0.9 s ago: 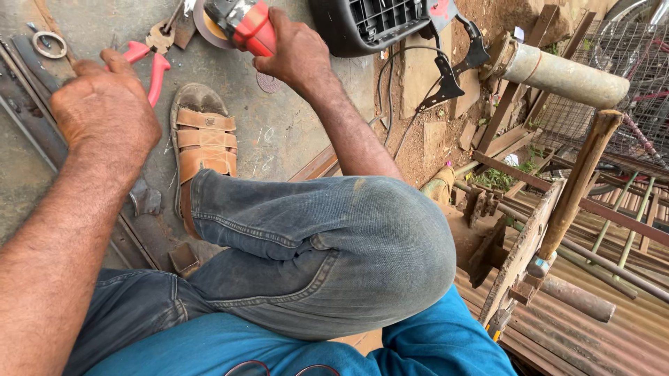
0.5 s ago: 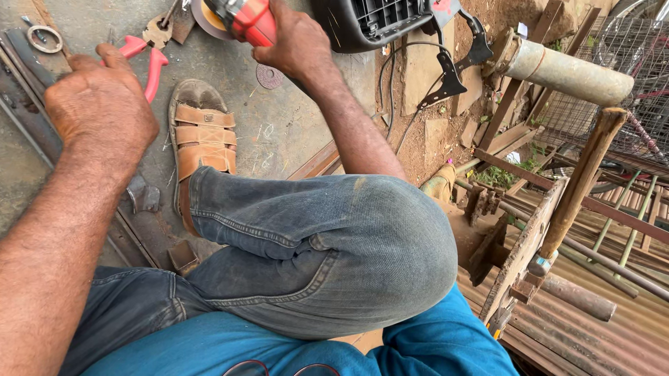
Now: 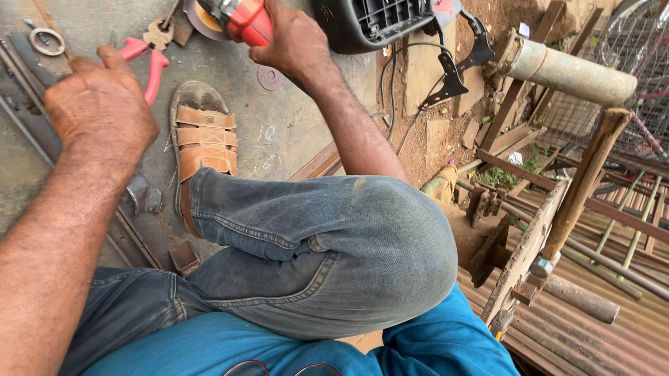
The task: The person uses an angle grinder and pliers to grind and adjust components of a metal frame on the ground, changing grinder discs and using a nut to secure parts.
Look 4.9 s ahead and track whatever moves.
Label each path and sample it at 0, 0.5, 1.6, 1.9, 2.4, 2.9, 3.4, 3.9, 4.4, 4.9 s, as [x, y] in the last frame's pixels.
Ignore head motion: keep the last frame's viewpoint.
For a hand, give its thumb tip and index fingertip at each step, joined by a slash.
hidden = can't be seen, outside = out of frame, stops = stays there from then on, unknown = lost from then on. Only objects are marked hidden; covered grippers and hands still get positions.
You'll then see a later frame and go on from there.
red and black angle grinder: [251, 21] [255, 22] [250, 25] [252, 28] [251, 32] [251, 28] [252, 32] [264, 40] [260, 45] [256, 44]
right hand: [257, 53]/[269, 6] [260, 52]/[272, 8] [255, 56]/[265, 12] [257, 59]/[267, 13] [255, 60]/[267, 21] [257, 52]/[272, 20] [256, 57]/[269, 19] [267, 69]/[280, 25] [260, 73]/[274, 30] [253, 74]/[269, 32]

